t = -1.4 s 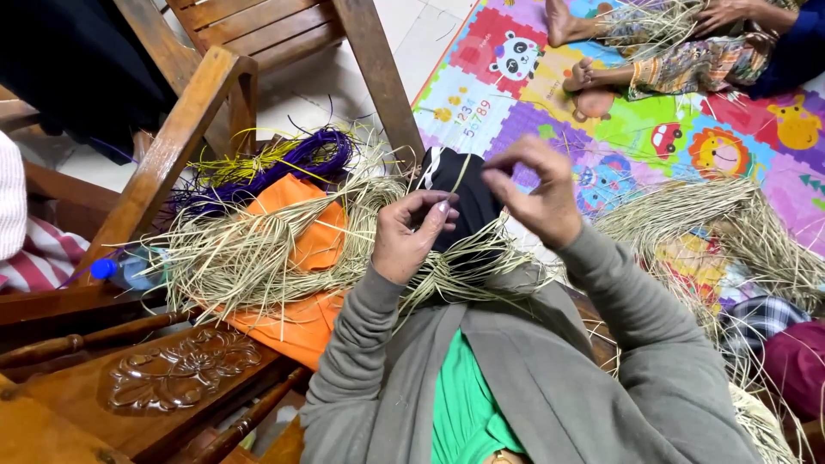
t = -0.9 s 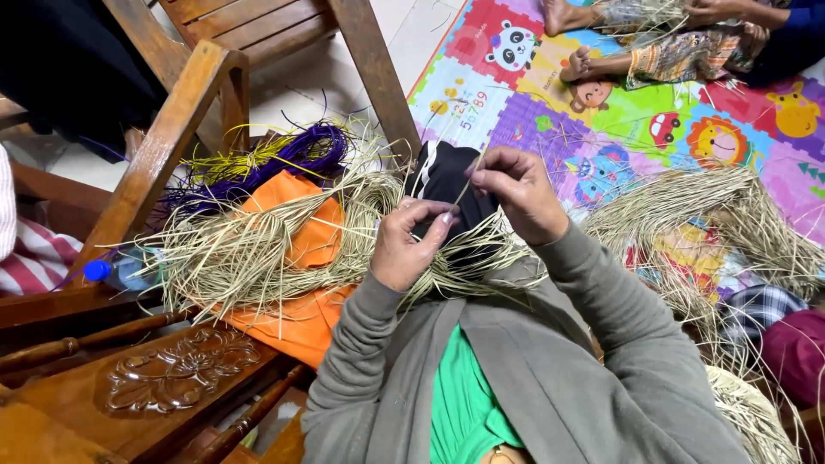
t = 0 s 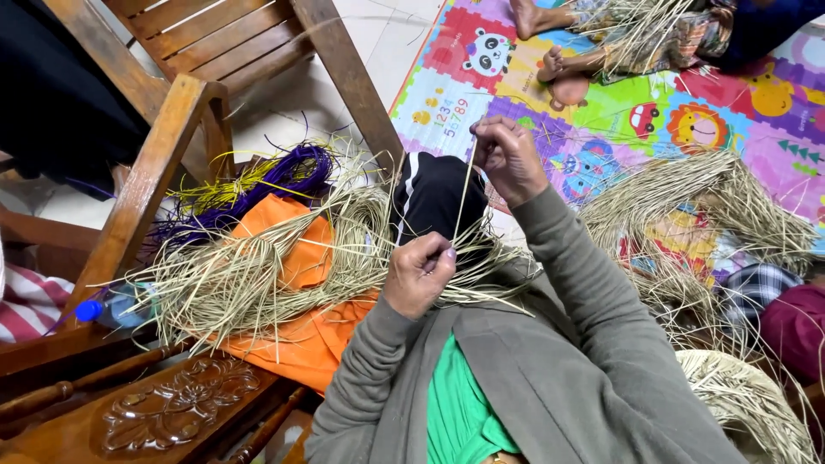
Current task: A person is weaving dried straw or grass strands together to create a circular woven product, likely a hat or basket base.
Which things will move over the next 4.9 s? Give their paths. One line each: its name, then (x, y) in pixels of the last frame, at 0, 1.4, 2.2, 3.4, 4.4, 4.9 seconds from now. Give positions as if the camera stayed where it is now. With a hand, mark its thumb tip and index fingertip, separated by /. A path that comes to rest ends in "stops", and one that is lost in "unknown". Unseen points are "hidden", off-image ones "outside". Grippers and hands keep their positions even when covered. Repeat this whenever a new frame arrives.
single dried straw strand: (464, 193) (419, 195) (436, 171) (418, 200) (408, 214) (429, 219)
left hand: (451, 254)/(451, 264) (210, 318)/(212, 319) (423, 202)/(422, 187) (394, 178)/(401, 171) (228, 176)/(235, 180) (199, 187)/(204, 187)
right hand: (480, 131)/(482, 128) (577, 68)/(575, 68) (451, 192)/(443, 198) (445, 224)/(438, 235) (585, 266)/(574, 261) (618, 259)/(608, 256)

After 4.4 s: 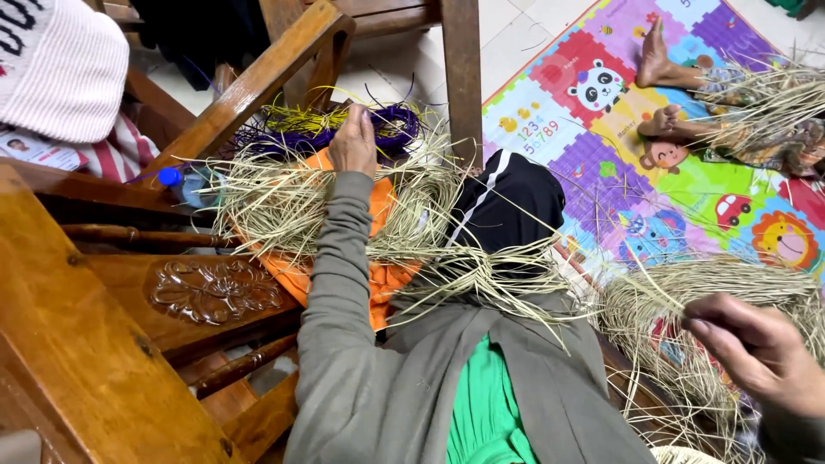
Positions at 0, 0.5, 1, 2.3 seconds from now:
single dried straw strand: (522, 213) (539, 225) (646, 195) (755, 198)
left hand: (363, 113)/(366, 118) (332, 112)/(335, 114) (579, 188)/(581, 189) (681, 197)/(677, 201)
right hand: (694, 334)/(683, 324) (731, 343)/(720, 335) (662, 230)/(655, 223) outside

